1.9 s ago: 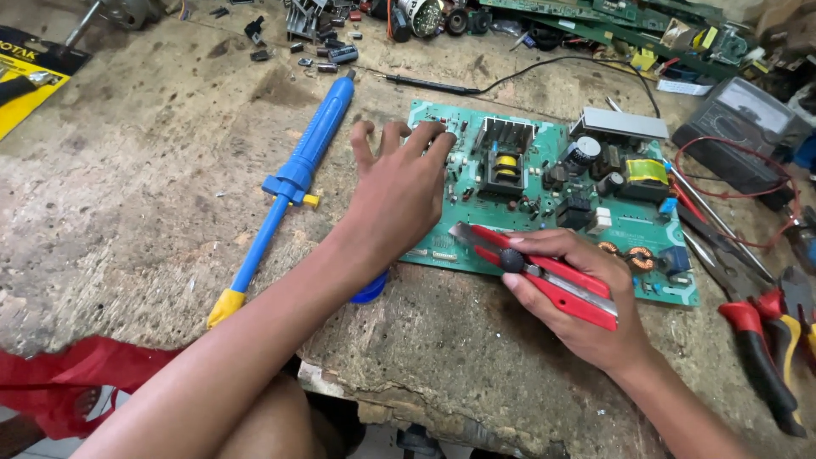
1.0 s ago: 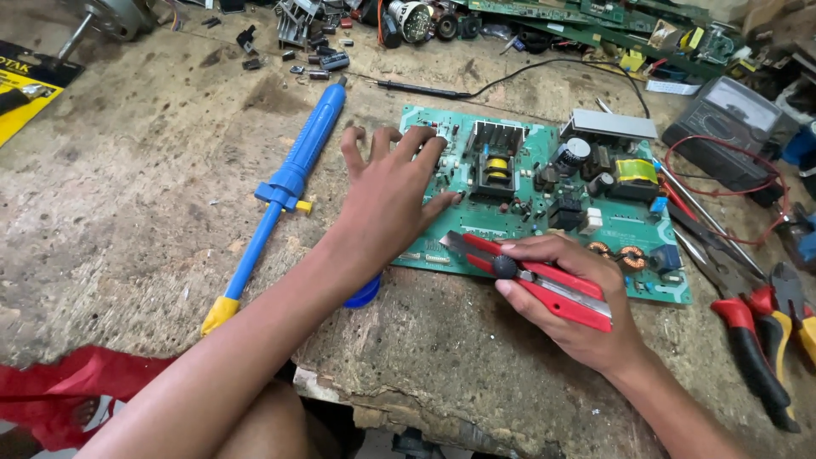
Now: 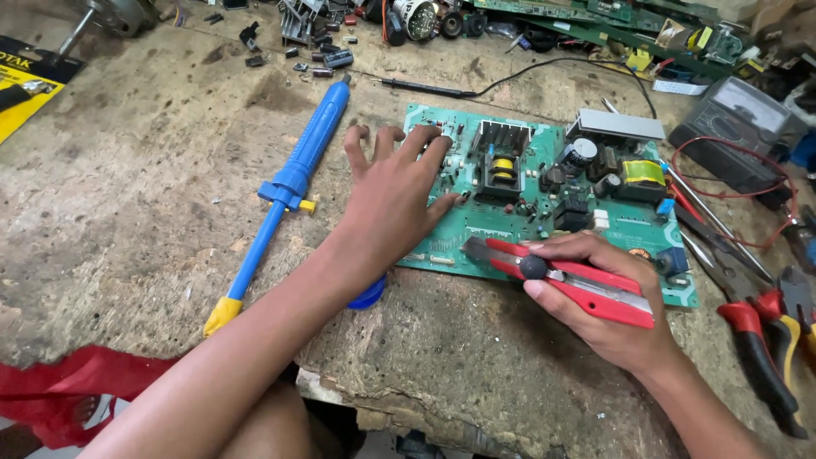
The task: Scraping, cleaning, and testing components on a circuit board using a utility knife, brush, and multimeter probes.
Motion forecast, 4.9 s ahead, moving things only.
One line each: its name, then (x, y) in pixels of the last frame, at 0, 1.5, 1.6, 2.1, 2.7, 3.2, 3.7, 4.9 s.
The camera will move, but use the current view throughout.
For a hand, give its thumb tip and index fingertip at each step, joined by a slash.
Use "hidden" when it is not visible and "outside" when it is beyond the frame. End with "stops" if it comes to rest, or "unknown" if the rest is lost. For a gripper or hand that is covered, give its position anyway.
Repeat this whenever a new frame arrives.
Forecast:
red utility knife: (564, 280) (753, 253) stops
blue-handled brush: hidden outside outside outside outside (537, 206) (516, 212) (566, 235)
left hand: (460, 203)/(445, 148) (453, 193)/(448, 147) (452, 194)/(447, 147) (452, 196)/(446, 144) (453, 193)/(447, 153) (447, 191)/(444, 144) stops
right hand: (530, 287)/(538, 255) outside outside outside outside (552, 201)/(554, 183) (508, 212)/(510, 220) (557, 230)/(557, 237)

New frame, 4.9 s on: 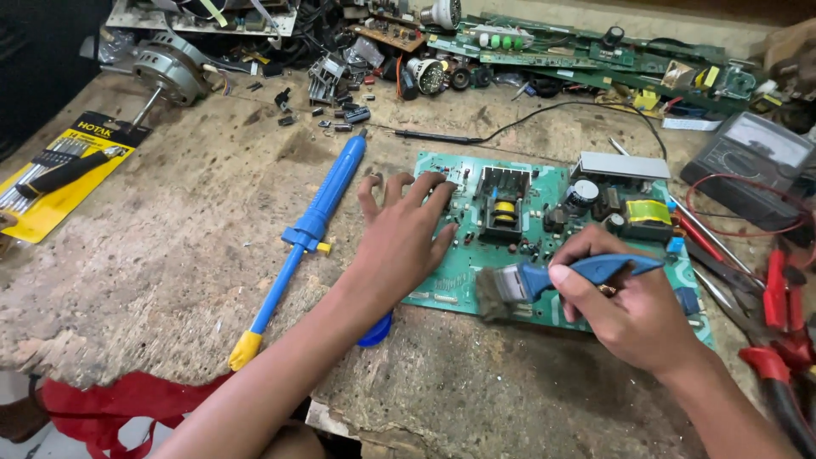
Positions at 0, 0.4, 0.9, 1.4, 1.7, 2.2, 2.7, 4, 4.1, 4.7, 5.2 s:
blue-handled brush: (561, 277) (559, 273) (512, 284) (513, 203) (490, 234) (522, 256) (538, 265) (525, 282) (514, 267) (526, 271) (549, 251)
left hand: (453, 229)/(449, 193) (445, 216)/(454, 192) (402, 227)/(451, 190) (406, 216)/(450, 179) (415, 220)/(446, 186) (431, 212)/(451, 185) (431, 216)/(448, 188) (443, 220)/(449, 191) (444, 221)/(450, 191) (423, 211)/(448, 192) (415, 217)/(447, 193)
right hand: (553, 272)/(555, 279) (550, 275)/(553, 276) (502, 283)/(506, 286) (505, 195)/(514, 206) (481, 236)/(484, 231) (517, 249)/(523, 260) (531, 253)/(538, 263) (513, 270)/(515, 284) (501, 258)/(501, 272) (514, 260)/(515, 275) (543, 243)/(544, 249)

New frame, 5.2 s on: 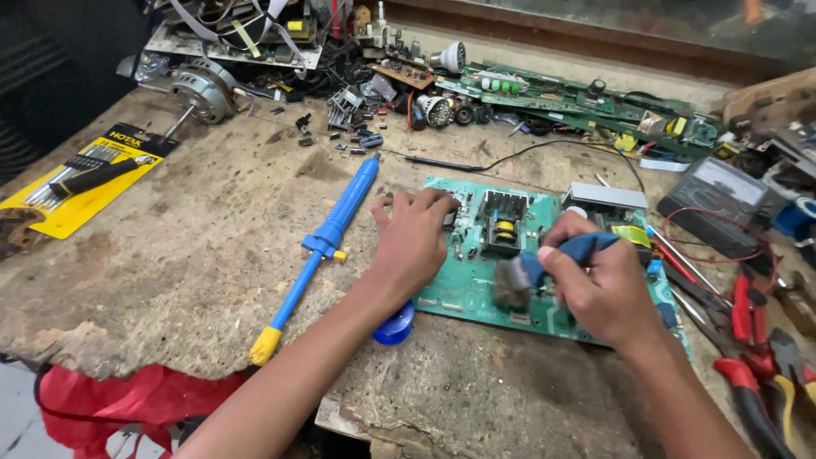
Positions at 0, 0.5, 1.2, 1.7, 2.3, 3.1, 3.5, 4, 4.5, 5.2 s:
blue-handled brush: (551, 259) (612, 240) (600, 223) (600, 221) (649, 223) (660, 225) (635, 233) (617, 233) (596, 241) outside
left hand: (427, 231)/(456, 211) (439, 228)/(458, 212) (449, 226)/(459, 209) (449, 229)/(459, 211) (450, 229)/(460, 209) (449, 232)/(460, 211) (451, 234)/(459, 210) stops
right hand: (545, 252)/(545, 259) (595, 224)/(591, 232) (564, 234)/(561, 241) (579, 234)/(574, 243) (612, 221)/(606, 232) (609, 225)/(604, 233) (592, 236)/(586, 245) (586, 233)/(581, 242) (575, 232)/(573, 241) (809, 242)/(804, 247)

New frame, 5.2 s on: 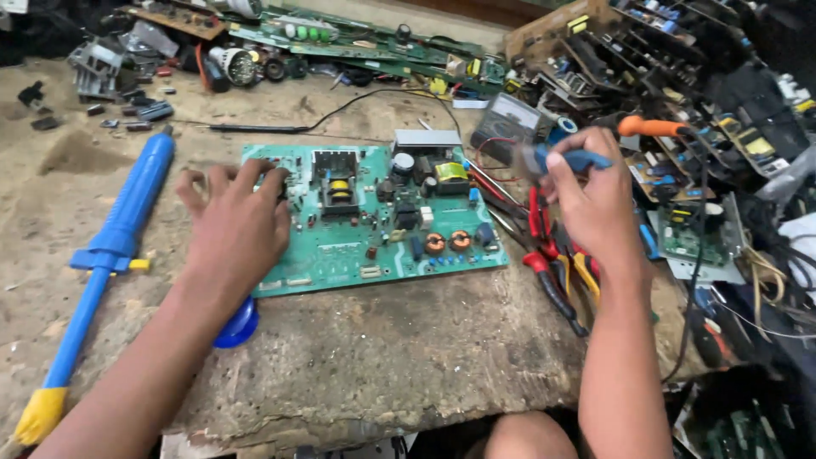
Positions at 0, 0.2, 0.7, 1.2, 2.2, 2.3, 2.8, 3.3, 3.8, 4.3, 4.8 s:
blue-handled brush: (558, 161) (591, 223) (591, 243) stops
black multimeter probe: (259, 129) (259, 129) (259, 129) (259, 129) (337, 133) (343, 133) (380, 123) (394, 147) (408, 172) (347, 239) (320, 221)
left hand: (282, 213)/(283, 180) (283, 209)/(285, 180) (268, 205)/(271, 178) (270, 203)/(272, 181) (510, 226)/(490, 204) (581, 202)/(535, 219) (626, 253)/(613, 242) (563, 161)/(592, 190) (482, 120)/(489, 118) (347, 298)/(372, 282) (317, 318)/(329, 309)
right hand: (557, 153)/(556, 157) (604, 237)/(585, 224) (512, 189)/(510, 170) (538, 165)/(539, 148) (597, 171)/(591, 168) (593, 196)/(580, 196) (605, 174)/(563, 197) (635, 350)/(638, 351) (557, 210)/(545, 204) (495, 193)/(497, 182) (492, 189)/(512, 198)

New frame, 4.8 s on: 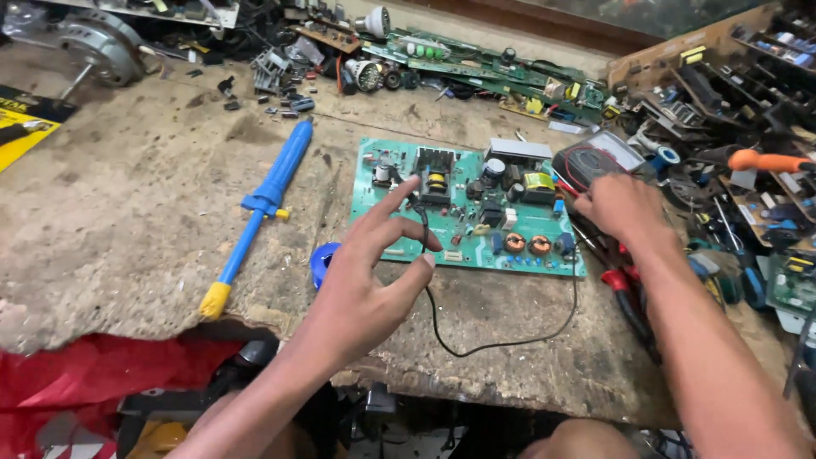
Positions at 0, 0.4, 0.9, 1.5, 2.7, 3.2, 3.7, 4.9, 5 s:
black multimeter probe: (418, 207) (421, 193) (437, 185) (444, 189) (433, 216) (427, 207) (425, 208) (417, 208) (418, 207)
red multimeter probe: (569, 190) (748, 83) outside (523, 161) (478, 211) (478, 211) (481, 211) (462, 220) (461, 220)
left hand: (428, 260)/(437, 257) (409, 244)/(448, 215) (448, 200)/(431, 194) (443, 193)/(459, 177) (440, 207)/(444, 191) (433, 200)/(440, 182) (431, 201)/(441, 187) (420, 196)/(437, 182) (420, 197)/(437, 182)
right hand: (580, 204)/(599, 215) (729, 134)/(745, 123) outside (528, 158)/(523, 150) (477, 221)/(474, 200) (477, 220)/(473, 203) (477, 216)/(474, 203) (462, 231)/(457, 209) (462, 233)/(456, 211)

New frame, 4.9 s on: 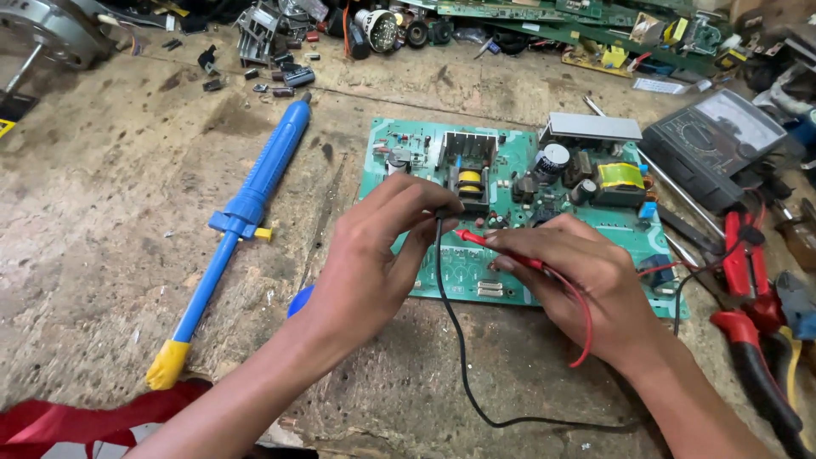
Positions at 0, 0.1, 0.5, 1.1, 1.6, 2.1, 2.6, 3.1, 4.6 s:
red multimeter probe: (500, 249) (498, 249) (498, 248) (498, 247) (498, 247) (498, 246) (500, 248) (500, 248) (520, 240)
right hand: (498, 272)/(491, 239) (498, 273)/(490, 241) (498, 271)/(491, 242) (497, 271)/(487, 244) (497, 267)/(490, 245) (497, 268)/(488, 243) (499, 267)/(495, 246) (498, 269)/(491, 247) (516, 249)/(515, 237)

